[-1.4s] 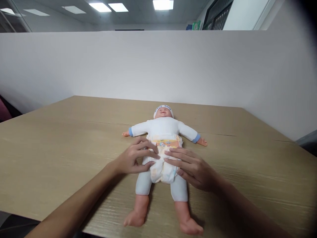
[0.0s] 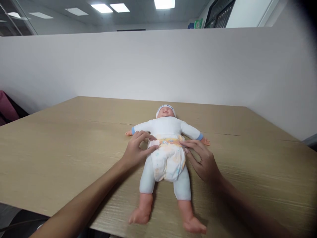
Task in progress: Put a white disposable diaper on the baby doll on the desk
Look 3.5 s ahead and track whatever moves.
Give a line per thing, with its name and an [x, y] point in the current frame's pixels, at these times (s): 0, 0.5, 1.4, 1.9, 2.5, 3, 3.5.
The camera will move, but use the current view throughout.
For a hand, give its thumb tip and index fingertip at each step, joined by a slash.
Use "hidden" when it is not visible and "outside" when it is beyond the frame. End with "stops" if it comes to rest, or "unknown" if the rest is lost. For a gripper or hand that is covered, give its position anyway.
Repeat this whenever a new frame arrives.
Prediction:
left hand: [157, 146]/[155, 141] [158, 162]/[161, 155] [154, 163]/[159, 161] [158, 184]/[158, 163] [153, 171]/[158, 160] [139, 134]/[137, 126] [142, 135]/[138, 139]
right hand: [187, 150]/[180, 143] [184, 166]/[176, 158] [174, 172]/[167, 151] [171, 179]/[165, 153] [178, 173]/[169, 150] [196, 142]/[199, 131] [192, 142]/[194, 141]

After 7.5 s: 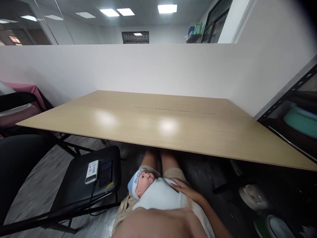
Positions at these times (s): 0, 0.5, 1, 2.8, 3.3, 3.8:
baby doll in white suit: [163, 197] [164, 196] [167, 206] [163, 207] [162, 208] [169, 196]
right hand: [171, 185]/[167, 183] [171, 185]/[167, 183] [171, 185]/[167, 183] [171, 184]/[167, 182] [171, 184]/[167, 182] [186, 178]/[181, 178]

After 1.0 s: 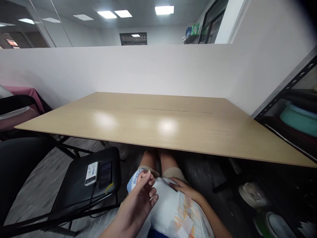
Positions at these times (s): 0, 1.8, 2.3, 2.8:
baby doll in white suit: [166, 205] [163, 206] [162, 207] [168, 195]
right hand: [170, 184]/[166, 182] [170, 184]/[166, 182] [170, 183]/[166, 182] [184, 177]/[180, 177]

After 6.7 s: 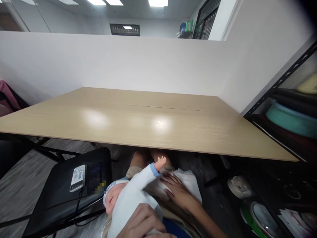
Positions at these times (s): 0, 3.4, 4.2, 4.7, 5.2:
baby doll in white suit: [136, 202] [162, 105] [163, 105] [163, 101] [163, 100]
left hand: [169, 229]/[178, 213] [158, 97]/[164, 100] [160, 100]/[162, 100] stops
right hand: [167, 191]/[160, 181] [167, 100]/[165, 101] [166, 107]/[168, 102] [166, 103]/[168, 98] [167, 100]/[168, 97]

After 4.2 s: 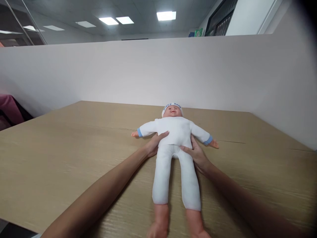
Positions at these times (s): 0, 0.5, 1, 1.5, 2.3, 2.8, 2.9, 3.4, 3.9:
baby doll in white suit: [175, 138] [174, 129] [174, 128] [174, 128] [174, 128] [174, 128] [174, 128] [173, 131] [173, 131]
left hand: [169, 132]/[173, 129] [167, 129]/[170, 123] [166, 128]/[170, 125] [166, 127]/[170, 124] [165, 125]/[171, 124] [168, 129]/[171, 124] [167, 129]/[171, 124] [168, 139]/[167, 127] [169, 142]/[169, 128]
right hand: [181, 146]/[183, 131] [179, 136]/[183, 123] [182, 133]/[182, 122] [183, 132]/[183, 122] [183, 132]/[183, 123] [184, 130]/[183, 123] [184, 130]/[182, 124] [183, 142]/[186, 129] [178, 148]/[185, 130]

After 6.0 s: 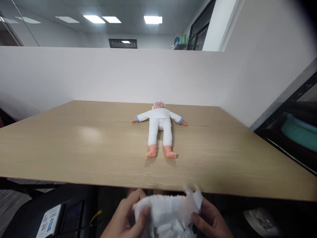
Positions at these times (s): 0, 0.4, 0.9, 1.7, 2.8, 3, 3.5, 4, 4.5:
baby doll in white suit: [160, 120] [160, 120] [160, 120] [160, 120] [160, 112] [159, 112] [156, 110] stops
white disposable diaper: [167, 215] [164, 191] [162, 183] [160, 177] [161, 163] [159, 159] [156, 154] [158, 147] [155, 144]
left hand: [149, 208]/[146, 215] [154, 155]/[146, 163] [153, 155]/[147, 161] [151, 147]/[172, 144] [170, 123]/[174, 116] [169, 119]/[172, 111] [163, 110]/[166, 103] [162, 109]/[165, 102] [163, 108]/[164, 101]
right hand: [193, 210]/[184, 201] [196, 163]/[197, 168] [159, 184]/[156, 163] [157, 185]/[153, 167] [155, 159]/[154, 147] [153, 156]/[151, 144] [149, 141]/[148, 132] [148, 132]/[147, 125] [155, 130]/[152, 126]

